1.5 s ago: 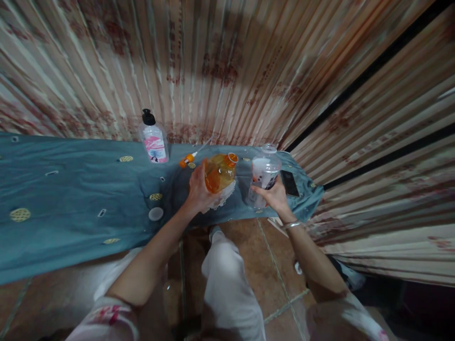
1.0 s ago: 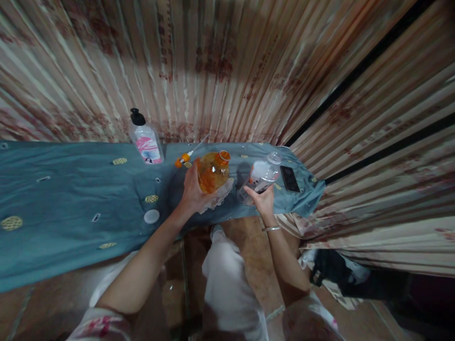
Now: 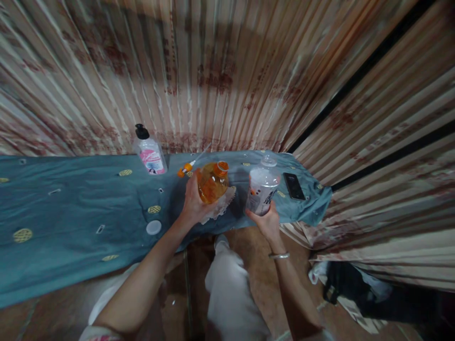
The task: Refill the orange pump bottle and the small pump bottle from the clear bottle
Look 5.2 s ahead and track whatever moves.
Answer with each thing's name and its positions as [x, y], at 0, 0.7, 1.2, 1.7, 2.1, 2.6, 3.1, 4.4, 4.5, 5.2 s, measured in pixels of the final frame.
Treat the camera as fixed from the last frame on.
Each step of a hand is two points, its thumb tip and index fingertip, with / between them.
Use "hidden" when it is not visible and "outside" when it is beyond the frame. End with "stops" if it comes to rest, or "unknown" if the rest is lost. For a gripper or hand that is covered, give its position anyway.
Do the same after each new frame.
clear bottle with orange and white label: [262, 188] [264, 190] [269, 185] [274, 183] [274, 182] [277, 180] stops
left hand: [217, 200]/[198, 169] [218, 200]/[203, 170] [219, 201]/[204, 170] [220, 202]/[204, 170] [220, 201]/[204, 170] [222, 201]/[206, 170] stops
right hand: [245, 208]/[261, 199] [268, 213]/[280, 191] [279, 207]/[288, 182] [286, 205]/[292, 179] [287, 205]/[292, 180] [290, 204]/[295, 177] [292, 203]/[296, 177] stops

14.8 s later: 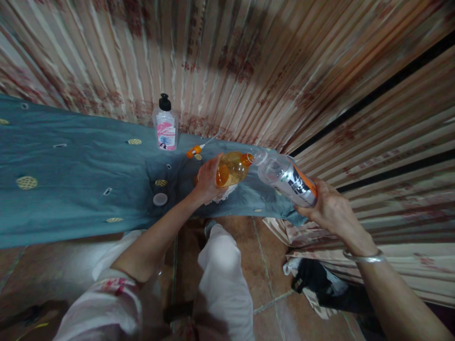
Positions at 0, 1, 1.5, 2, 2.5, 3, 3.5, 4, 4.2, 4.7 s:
clear bottle with orange and white label: [287, 178] [288, 180] [289, 182] [290, 185] stops
right hand: [297, 204]/[306, 181] [298, 206]/[308, 185] [297, 208]/[307, 187] [299, 209]/[309, 189] [301, 211]/[312, 189] stops

